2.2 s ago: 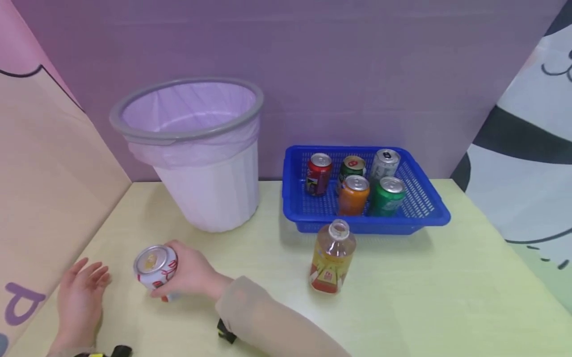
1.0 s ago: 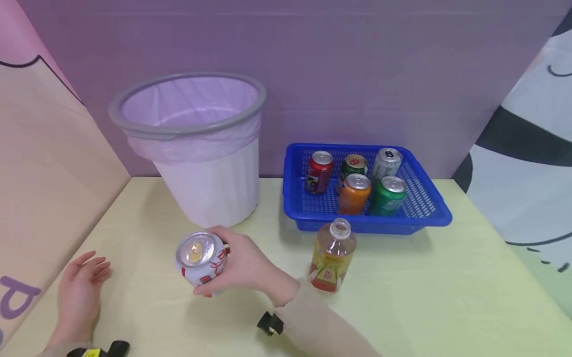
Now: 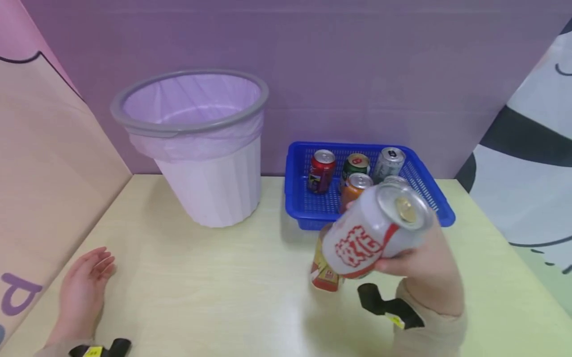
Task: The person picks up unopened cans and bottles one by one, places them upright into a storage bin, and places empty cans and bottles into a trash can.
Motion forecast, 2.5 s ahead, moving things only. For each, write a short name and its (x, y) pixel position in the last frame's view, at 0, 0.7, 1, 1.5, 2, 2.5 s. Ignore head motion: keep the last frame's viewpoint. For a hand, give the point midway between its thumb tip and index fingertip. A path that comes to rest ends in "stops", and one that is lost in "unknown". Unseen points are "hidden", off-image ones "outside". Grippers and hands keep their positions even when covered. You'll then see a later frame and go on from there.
white and red Diet Coke can: (375, 230) (410, 209) (403, 201) (399, 201) (391, 201) (370, 176)
left hand: (106, 251) (190, 236) (265, 223) (309, 212) (314, 215) (314, 215)
right hand: (364, 229) (402, 202) (397, 194) (393, 194) (386, 191) (371, 169)

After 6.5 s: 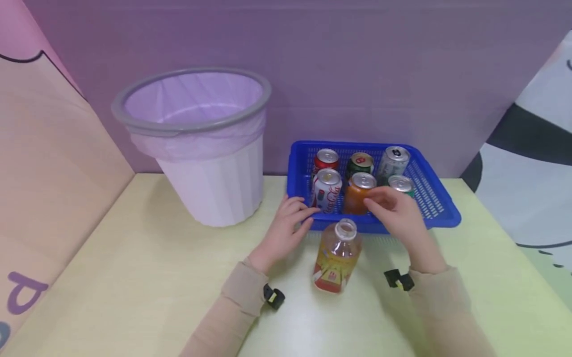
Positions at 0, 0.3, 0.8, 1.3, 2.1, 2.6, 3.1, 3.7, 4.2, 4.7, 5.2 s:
clear plastic bottle with yellow and red label: (337, 258) (337, 258) (337, 258) (337, 258) (337, 258) (337, 258) (337, 258) (338, 258) (329, 256) (277, 267) (250, 266)

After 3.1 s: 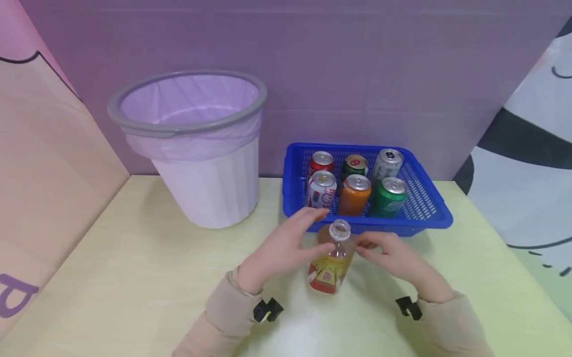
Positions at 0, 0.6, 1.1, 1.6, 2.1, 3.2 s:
clear plastic bottle with yellow and red label: (332, 259) (333, 259) (324, 256) (272, 268) (245, 267) (251, 267)
left hand: (333, 227) (347, 248) (335, 238) (281, 249) (253, 254) (257, 252)
right hand: (355, 248) (350, 253) (349, 256) (344, 257) (319, 247) (231, 123)

